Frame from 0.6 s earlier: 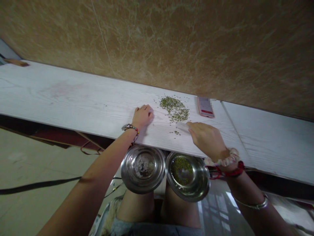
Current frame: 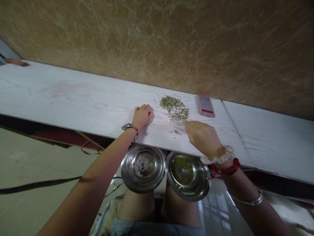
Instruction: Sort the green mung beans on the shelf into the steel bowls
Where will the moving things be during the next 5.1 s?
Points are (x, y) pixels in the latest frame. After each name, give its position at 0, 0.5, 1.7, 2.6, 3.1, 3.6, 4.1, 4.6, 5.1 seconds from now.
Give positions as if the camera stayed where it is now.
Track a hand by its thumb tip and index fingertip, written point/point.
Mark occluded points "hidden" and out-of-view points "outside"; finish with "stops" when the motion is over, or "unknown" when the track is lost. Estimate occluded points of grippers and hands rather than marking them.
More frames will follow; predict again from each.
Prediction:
clear plastic scraper: (179, 125) (177, 123) (176, 120) (169, 127) (171, 132) (170, 138) (179, 138) (187, 134) (184, 135)
right hand: (188, 128)/(182, 127) (187, 126)/(181, 125) (185, 123)/(180, 123) (177, 125)/(170, 126) (183, 127)/(173, 128) (181, 131)/(173, 135) (192, 135)/(182, 139) (198, 132)/(188, 132) (194, 137)/(186, 136)

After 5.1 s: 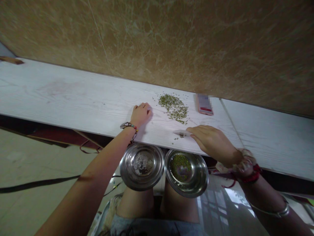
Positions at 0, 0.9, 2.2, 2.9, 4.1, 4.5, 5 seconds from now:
clear plastic scraper: (183, 133) (187, 154) (198, 122) (200, 124) (200, 128) (198, 126) (199, 129)
right hand: (193, 134)/(185, 134) (199, 156)/(196, 159) (208, 122)/(201, 120) (210, 126)/(202, 125) (212, 131)/(203, 130) (210, 127)/(201, 127) (212, 131)/(203, 131)

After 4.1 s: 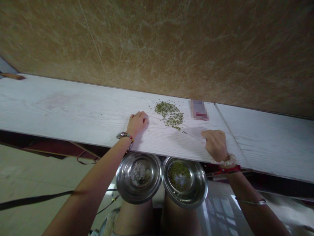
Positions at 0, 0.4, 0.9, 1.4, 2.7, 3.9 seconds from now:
clear plastic scraper: (196, 134) (194, 132) (194, 135) (192, 137) (190, 137) (190, 147)
left hand: (144, 119)/(147, 116) (144, 119)/(147, 116) (145, 119)/(146, 115) (144, 119)/(146, 115) (144, 119)/(147, 116) (152, 127)/(156, 123)
right hand: (208, 136)/(198, 136) (205, 133)/(197, 133) (207, 137)/(198, 137) (206, 138)/(196, 138) (204, 140)/(194, 138) (208, 154)/(196, 153)

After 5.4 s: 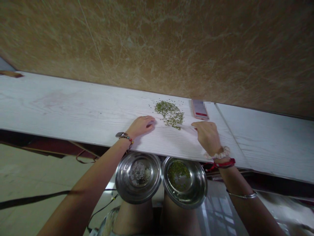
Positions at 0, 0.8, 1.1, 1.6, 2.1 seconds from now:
clear plastic scraper: (188, 129) (189, 132) (186, 131) (190, 135) (194, 137)
right hand: (196, 127)/(190, 127) (199, 131)/(191, 130) (198, 132)/(190, 132) (202, 135)/(194, 133) (207, 137)/(199, 135)

